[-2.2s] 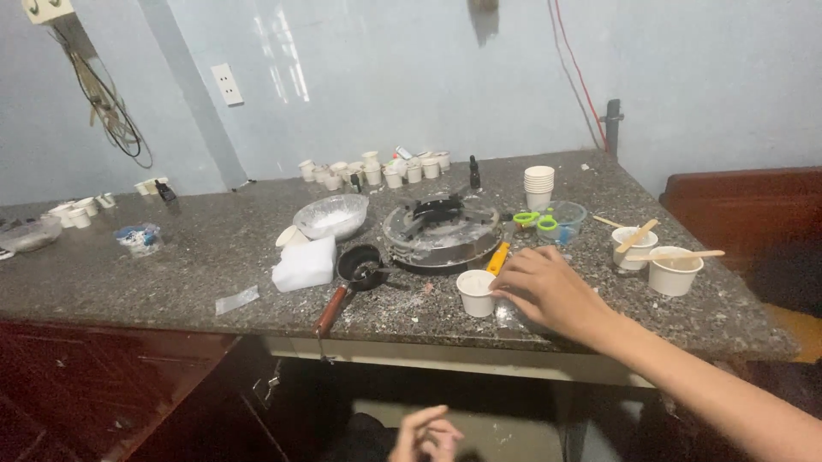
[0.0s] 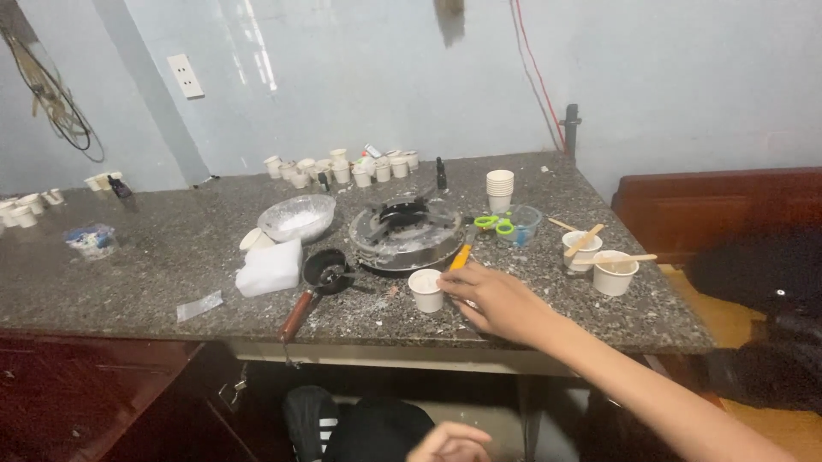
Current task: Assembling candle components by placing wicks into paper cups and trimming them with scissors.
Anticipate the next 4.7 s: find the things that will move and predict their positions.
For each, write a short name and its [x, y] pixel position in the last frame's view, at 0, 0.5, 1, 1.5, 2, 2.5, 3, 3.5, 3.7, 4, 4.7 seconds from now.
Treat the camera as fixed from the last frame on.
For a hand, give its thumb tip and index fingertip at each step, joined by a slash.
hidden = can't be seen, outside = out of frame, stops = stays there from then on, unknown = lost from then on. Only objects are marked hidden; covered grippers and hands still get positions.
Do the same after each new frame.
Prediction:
green-handled scissors: [492, 223] [492, 223] [492, 223] [492, 223] [486, 217] [480, 212] [444, 296] [473, 261] [483, 251] [479, 266] [481, 274]
left hand: [471, 460]/[483, 438] [407, 357]/[409, 327] [435, 302]/[426, 274] [469, 285]/[445, 282] [448, 265]/[438, 243] [422, 271]/[415, 252] [435, 251]/[462, 272] [457, 243]/[461, 228] [468, 235]/[471, 212] [456, 243]/[459, 210] [449, 246]/[458, 233]
right hand: [459, 305]/[438, 285] [464, 309]/[441, 285] [466, 307]/[448, 293] [493, 239]/[496, 227] [498, 222]/[489, 214] [507, 214]/[500, 212] [467, 289]/[464, 287] [487, 272]/[469, 258] [493, 271]/[501, 244] [494, 275]/[496, 242] [472, 282]/[497, 241]

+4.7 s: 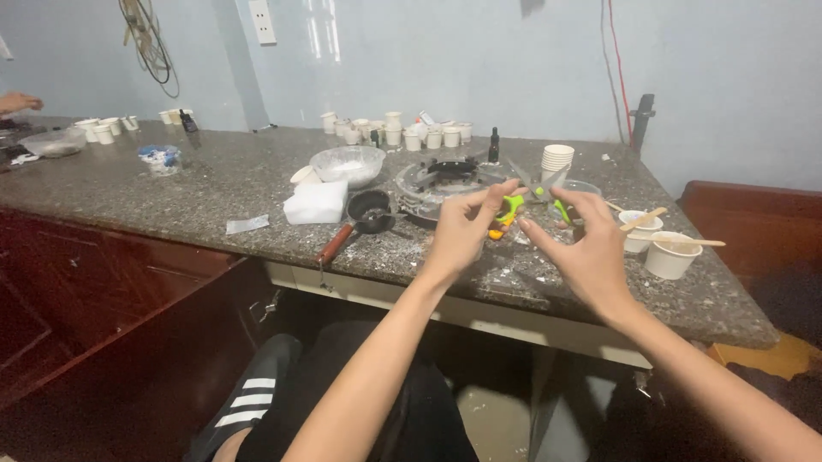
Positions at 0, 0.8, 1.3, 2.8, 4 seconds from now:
white paper cup with wax: [471, 232] [471, 232] [465, 231] [464, 217] [464, 211]
green-handled scissors: [537, 199] [550, 221] [519, 243] [505, 248] [512, 237]
left hand: [503, 183]/[513, 175] [486, 226]/[466, 207] [477, 253]/[463, 218] [467, 230]/[472, 194] [477, 222]/[467, 193]
right hand: [520, 225]/[553, 190] [545, 239]/[547, 198] [532, 262]/[528, 245] [512, 275]/[507, 246] [512, 245]/[508, 241]

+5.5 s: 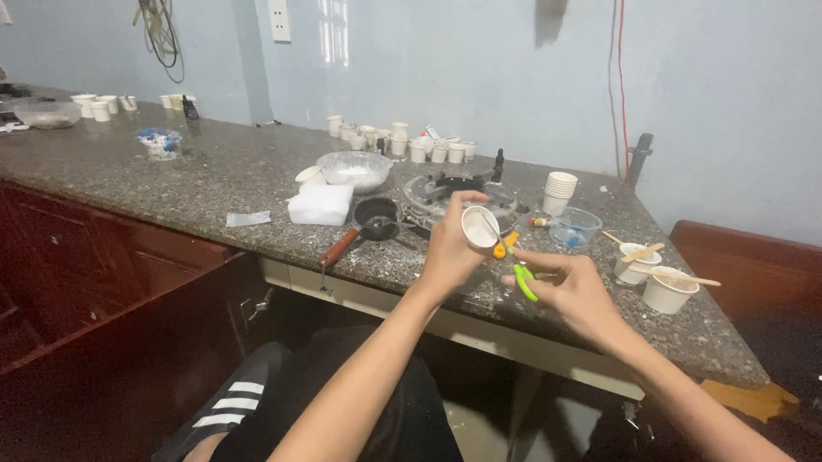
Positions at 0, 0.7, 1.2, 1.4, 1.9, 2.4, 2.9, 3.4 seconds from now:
white paper cup with wax: [479, 228] [470, 226] [476, 226] [490, 228] [475, 227] [483, 242] [507, 242] [510, 244]
green-handled scissors: [515, 264] [512, 255] [511, 258] [526, 261] [568, 277] [560, 298] stops
left hand: [496, 247]/[485, 202] [496, 251]/[466, 216] [501, 248]/[472, 217] [499, 247]/[480, 225] [500, 237]/[467, 220] [511, 252]/[469, 231] [530, 270]/[500, 231] [527, 271]/[506, 235]
right hand: [518, 283]/[510, 245] [522, 289]/[512, 247] [510, 285]/[511, 249] [524, 285]/[526, 254] [564, 286]/[567, 277] [548, 272]/[545, 265] [521, 248]/[521, 250] [527, 248]/[528, 263]

